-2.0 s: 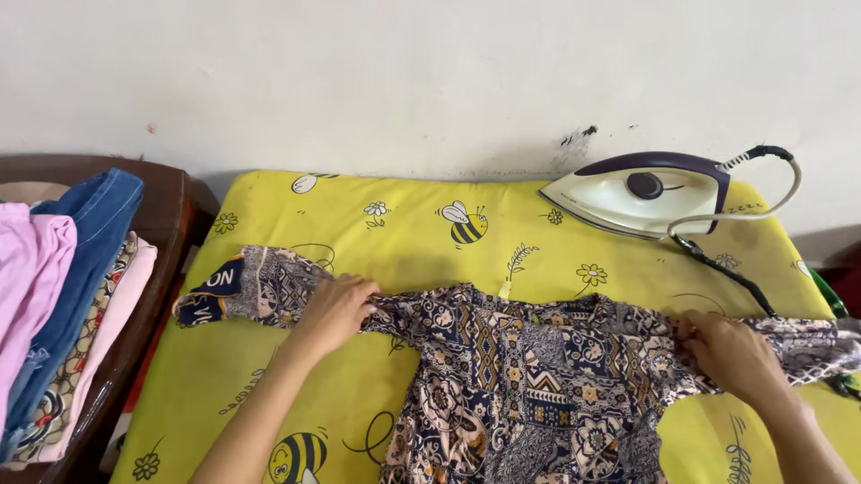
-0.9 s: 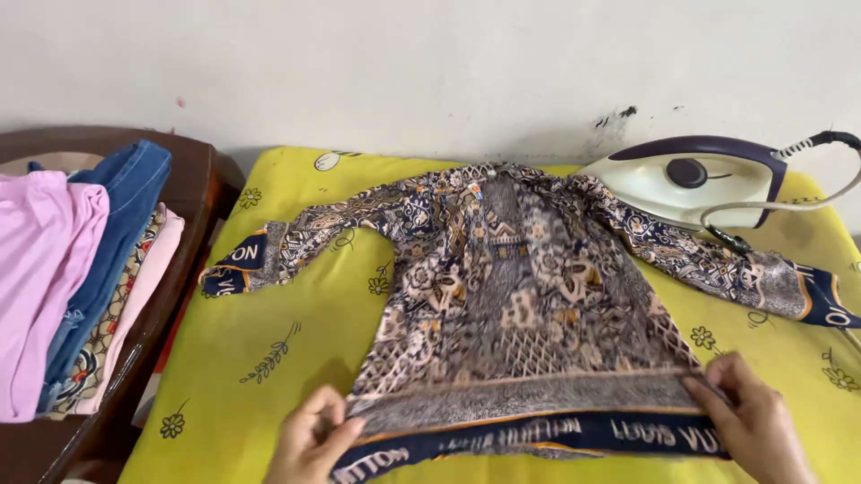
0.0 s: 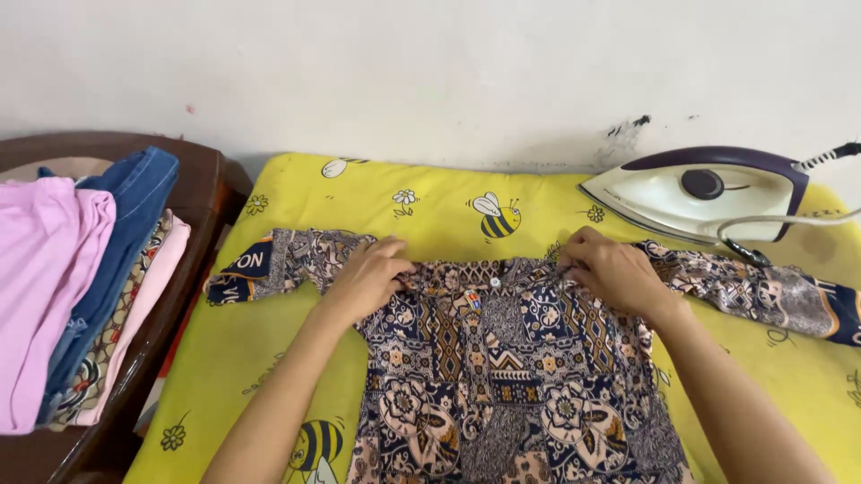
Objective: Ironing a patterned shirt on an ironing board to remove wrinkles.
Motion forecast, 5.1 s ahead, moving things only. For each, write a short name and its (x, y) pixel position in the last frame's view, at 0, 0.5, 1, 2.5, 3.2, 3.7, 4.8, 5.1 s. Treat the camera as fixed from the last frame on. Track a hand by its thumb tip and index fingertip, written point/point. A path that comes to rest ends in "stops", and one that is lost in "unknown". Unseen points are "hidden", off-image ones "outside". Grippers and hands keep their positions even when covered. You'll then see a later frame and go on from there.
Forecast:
patterned long-sleeved shirt: (509, 403) (508, 384) (508, 386) stops
white and purple iron: (700, 195) (700, 195) (700, 195) (700, 195) (700, 195) (692, 200) (632, 338) (655, 382)
left hand: (396, 281)/(411, 273) (428, 244)/(434, 241) (493, 300)/(490, 290) (543, 290)/(537, 282) (534, 277)/(534, 264) (536, 281)/(537, 257) (498, 294)/(512, 245) (478, 280)/(486, 250)
right hand: (569, 275)/(566, 264) (554, 260)/(547, 261) (539, 292)/(540, 290) (568, 245)/(556, 247) (559, 229)/(564, 225) (655, 182)/(663, 149) (581, 287)/(614, 279) (598, 342)/(629, 328)

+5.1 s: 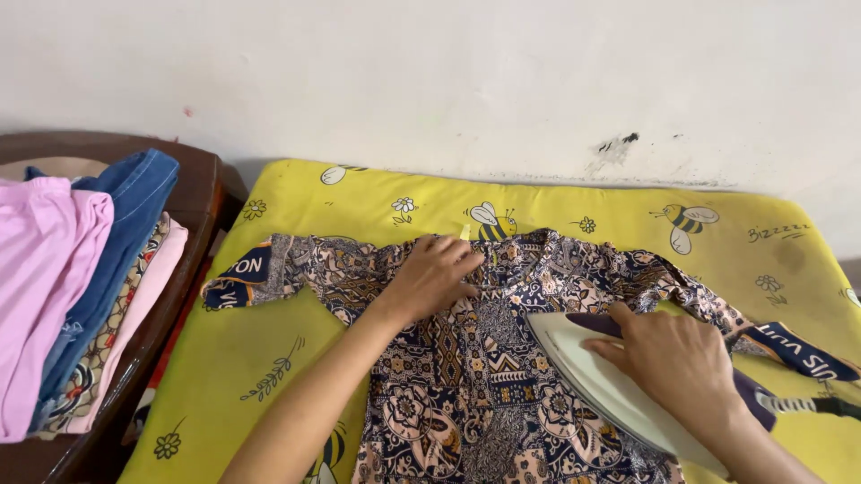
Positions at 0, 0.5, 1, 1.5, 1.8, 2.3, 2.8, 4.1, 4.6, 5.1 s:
white and purple iron: (646, 383) (613, 353) (571, 327) (591, 355) (591, 355) (591, 355) (591, 355) (543, 249) (530, 382) (564, 382)
left hand: (476, 287)/(483, 258) (391, 238)/(388, 250) (451, 288)/(454, 281) (452, 300)/(449, 288) (437, 285)/(444, 277) (427, 261)/(433, 265) (429, 258)/(430, 250) (436, 245)/(413, 243) (391, 230)/(371, 250) (414, 238)/(390, 249)
right hand: (594, 345)/(622, 331) (563, 336)/(590, 307) (528, 318)/(552, 294) (485, 300)/(491, 295) (466, 309)/(464, 289) (470, 296)/(475, 293) (550, 250)/(552, 253) (492, 246)/(493, 217) (469, 368)/(485, 337) (509, 369)/(495, 325)

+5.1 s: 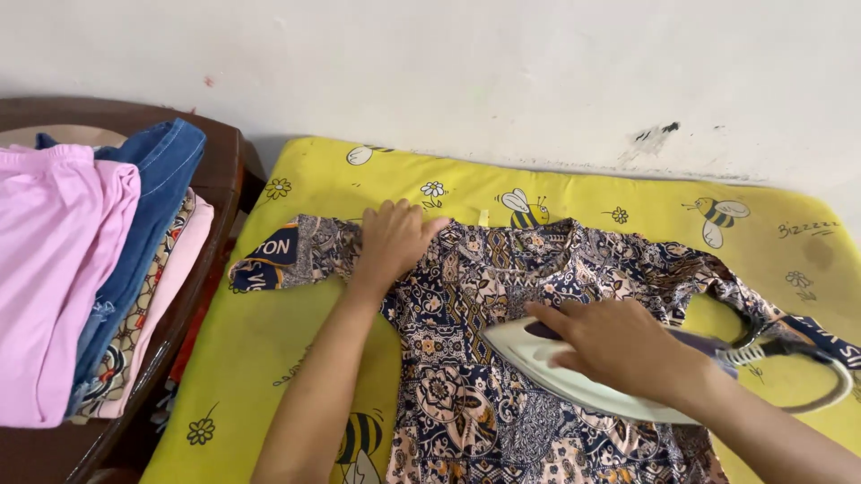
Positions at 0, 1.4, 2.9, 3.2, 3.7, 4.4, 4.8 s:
white and purple iron: (603, 366) (647, 323) (696, 369) (696, 368) (693, 367) (655, 311) (654, 324)
left hand: (446, 217)/(417, 228) (525, 294)/(518, 266) (566, 245)/(556, 243) (558, 246)/(554, 241) (566, 249)/(566, 236) (567, 243)/(563, 232) (560, 244)/(558, 228)
right hand: (550, 351)/(534, 307) (616, 256)/(609, 241) (677, 307)/(665, 280) (676, 308)/(663, 279) (676, 307)/(661, 279) (636, 257)/(627, 235) (630, 270)/(620, 247)

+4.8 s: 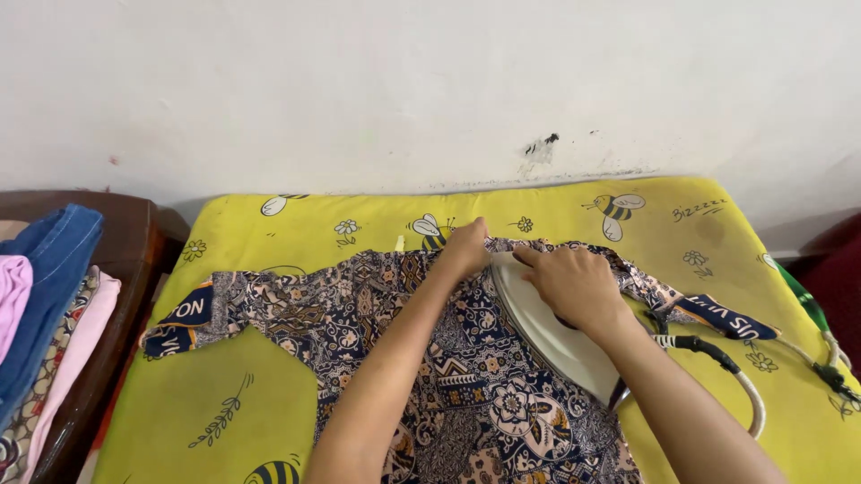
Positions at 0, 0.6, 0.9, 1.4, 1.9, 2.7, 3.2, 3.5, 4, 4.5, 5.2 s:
white and purple iron: (562, 323) (559, 326) (528, 297) (545, 336) (553, 375) (477, 368) (402, 288) (444, 386) (389, 372) (371, 386) (344, 437)
left hand: (487, 259)/(484, 244) (472, 295)/(474, 254) (471, 297)/(472, 262) (456, 301)/(463, 261) (424, 305)/(435, 254) (355, 264)/(334, 249) (325, 260)/(305, 262) (324, 257)/(310, 258) (269, 311)/(253, 295) (329, 474)/outside outside/(281, 475)
right hand: (528, 276)/(520, 255) (521, 280)/(510, 259) (499, 254)/(488, 236) (509, 293)/(497, 270) (504, 350)/(513, 323) (441, 373)/(453, 346) (362, 260)/(383, 244) (412, 379)/(427, 359) (361, 381)/(368, 346) (339, 384)/(342, 347) (316, 442)/(313, 403)

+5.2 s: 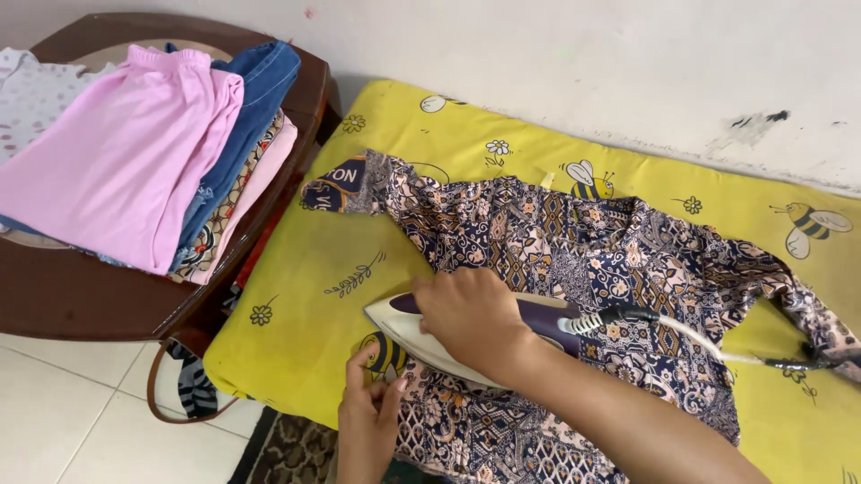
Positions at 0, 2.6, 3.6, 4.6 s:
patterned long-sleeved shirt: (552, 360) (552, 360) (548, 358) (560, 295)
white and purple iron: (468, 336) (756, 482) outside outside
left hand: (397, 379)/(379, 348) (461, 456)/(467, 453) (430, 220)/(428, 197) (424, 320)/(392, 314)
right hand: (425, 332)/(434, 298) (697, 459)/(729, 441) (693, 294)/(699, 292) (702, 383)/(734, 395)

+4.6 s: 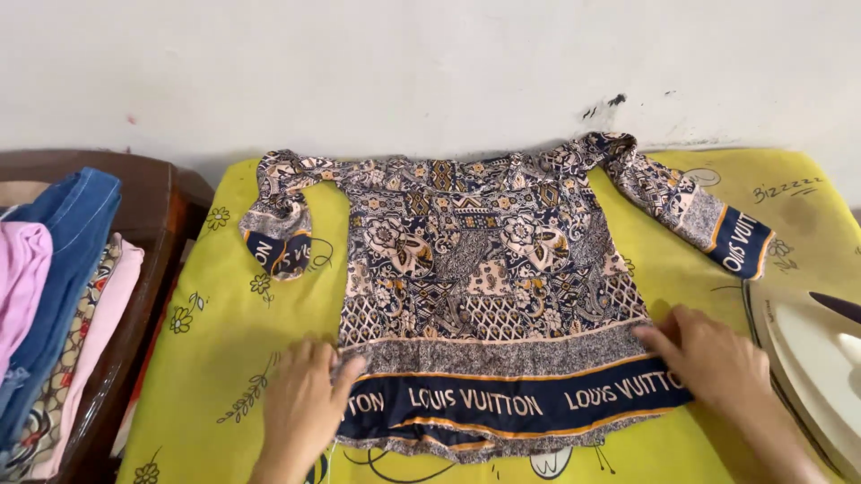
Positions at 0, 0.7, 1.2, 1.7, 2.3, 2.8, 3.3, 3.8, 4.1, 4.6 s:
white and purple iron: (821, 376) (821, 376) (853, 375) (568, 312) (645, 426) (612, 285) (609, 333) (639, 432) (681, 424) (456, 288)
left hand: (363, 356)/(333, 360) (430, 459)/(423, 438) outside/(502, 434) outside/(531, 444) outside/(527, 446) outside/(516, 456) outside/(519, 459) outside/(474, 451) (357, 401)/(327, 401) (323, 410)/(309, 391)
right hand: (631, 328)/(664, 329) (612, 410)/(625, 396) (842, 317)/outside (531, 264)/(576, 251) (616, 408)/(658, 380) (570, 271)/(601, 249) (573, 312)/(617, 294) (593, 424)/(635, 390) (634, 392)/(675, 366) (416, 261)/(400, 233)

